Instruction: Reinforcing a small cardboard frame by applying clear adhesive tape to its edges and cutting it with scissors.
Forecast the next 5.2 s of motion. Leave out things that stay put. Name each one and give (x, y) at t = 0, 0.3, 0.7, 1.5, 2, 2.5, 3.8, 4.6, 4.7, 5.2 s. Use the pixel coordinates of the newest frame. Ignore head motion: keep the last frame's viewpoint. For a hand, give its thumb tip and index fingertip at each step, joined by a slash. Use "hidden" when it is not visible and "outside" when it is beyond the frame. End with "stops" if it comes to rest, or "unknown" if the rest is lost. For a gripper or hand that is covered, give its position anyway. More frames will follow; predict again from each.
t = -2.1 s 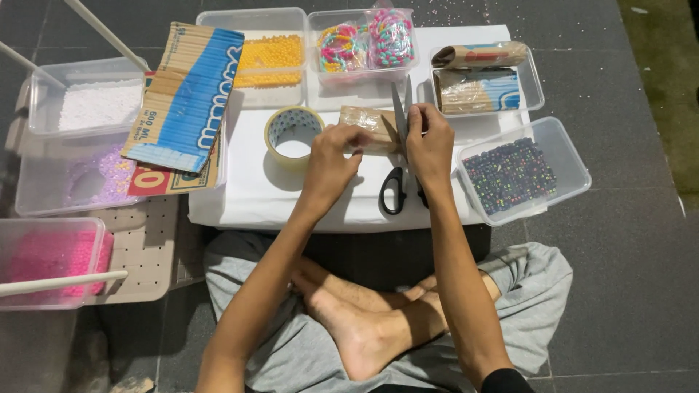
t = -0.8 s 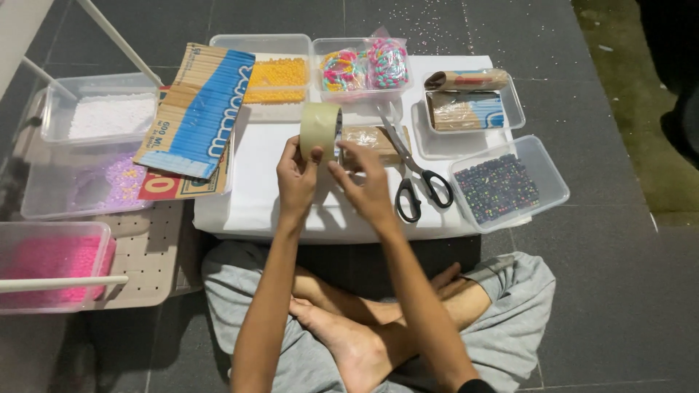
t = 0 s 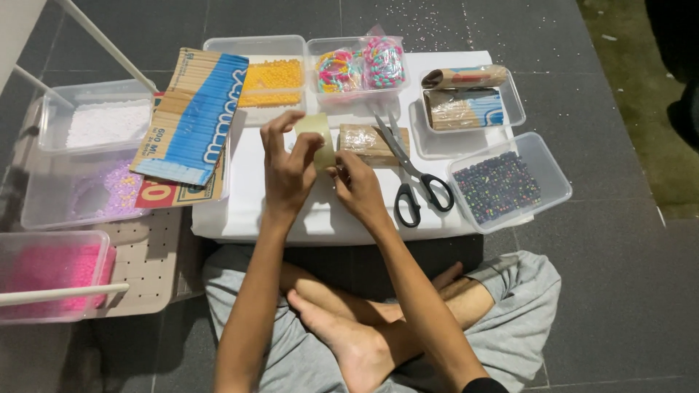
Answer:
clear tape roll: (315, 142) (325, 136) (321, 133) (310, 151) (310, 150) (325, 156) (327, 154) (326, 160) (327, 159) (337, 161)
black-handled scissors: (407, 167) (407, 167) (407, 167) (407, 167) (410, 173) (408, 175) (421, 154) (405, 147) (401, 147) (392, 139)
left hand: (324, 138)/(319, 144) (337, 157)/(336, 166) (315, 146)/(315, 148) (322, 116)/(319, 110) (329, 117)/(327, 109) (329, 117)/(328, 114) (331, 112)/(331, 103) (340, 120)/(342, 111) (339, 121)/(342, 110) (347, 111)/(347, 102)
right hand: (328, 169)/(330, 164) (338, 165)/(337, 157) (331, 170)/(327, 161) (348, 168)/(342, 156) (410, 206)/(419, 184) (401, 208)/(424, 164) (404, 212)/(422, 148) (400, 199)/(408, 141) (399, 195)/(408, 141) (394, 181)/(400, 132)

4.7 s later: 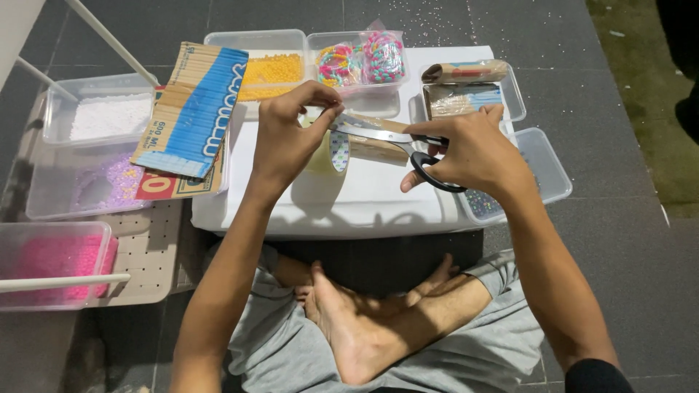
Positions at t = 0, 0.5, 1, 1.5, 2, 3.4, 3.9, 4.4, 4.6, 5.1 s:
clear tape roll: (327, 151) (336, 153) (349, 181) (280, 145) (285, 148) stops
black-handled scissors: (402, 139) (393, 131) (416, 130) (419, 165) (419, 157) (411, 184) stops
left hand: (339, 111)/(342, 101) (347, 101)/(347, 92) (384, 194)/(285, 149) (308, 168)/(300, 112) (301, 174)/(328, 128) (380, 118)/(391, 111) (364, 131)/(355, 109) (366, 133)/(355, 107) (360, 128)/(353, 107) (375, 132)/(347, 97)
right hand: (400, 188)/(411, 133) (395, 174)/(402, 124) (394, 155)/(414, 138) (404, 187)/(429, 165) (405, 183)/(421, 177) (391, 131)/(390, 126) (390, 121)/(391, 123) (387, 117)/(386, 120) (389, 118)/(387, 122) (390, 110)/(390, 110)

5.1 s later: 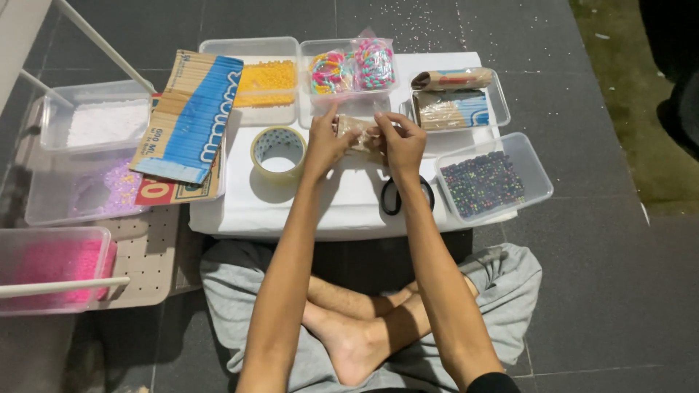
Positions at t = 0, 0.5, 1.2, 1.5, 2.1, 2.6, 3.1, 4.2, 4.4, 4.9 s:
clear tape roll: (278, 155) (278, 155) (278, 155) (278, 155) (278, 155) (278, 155) (278, 155) (316, 123) stops
small taped cardboard frame: (362, 135) (360, 120) (360, 134) (360, 134) (361, 135) (362, 138) (357, 131) (370, 128) stops
left hand: (365, 135)/(338, 102) (339, 143)/(354, 132) (343, 155)/(334, 108) (348, 146)/(334, 107) (345, 151)/(340, 106) (349, 152)/(347, 106) (345, 151)/(369, 131) (315, 123)/(313, 110) (322, 117)/(309, 109) (313, 111)/(313, 112)
right hand: (378, 115)/(378, 115) (368, 108)/(370, 106) (353, 135)/(357, 133) (349, 136)/(351, 133) (347, 143)/(350, 139) (351, 132)/(372, 123) (351, 110)/(370, 120) (318, 144)/(318, 141) stops

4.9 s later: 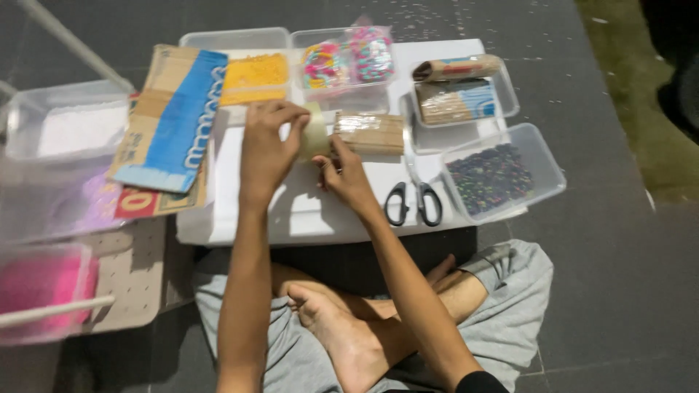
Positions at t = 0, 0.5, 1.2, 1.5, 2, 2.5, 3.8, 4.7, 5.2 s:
clear tape roll: (312, 132) (324, 128) (329, 128) (327, 138) (328, 137) (322, 134) (322, 130) (319, 130) (322, 143)
left hand: (310, 120)/(310, 121) (330, 163)/(318, 124) (353, 151)/(327, 129) (318, 126)/(335, 97) (322, 128)/(329, 111) (330, 146)/(332, 131) (340, 145)/(339, 146) (327, 131)/(328, 123) (324, 124)/(322, 117)
right hand: (316, 155)/(318, 151) (328, 156)/(335, 133) (331, 148)/(333, 136) (328, 150)/(331, 137) (325, 155)/(335, 133) (329, 158)/(337, 135) (324, 155)/(330, 130) (329, 150)/(335, 126) (403, 226)/(416, 216)

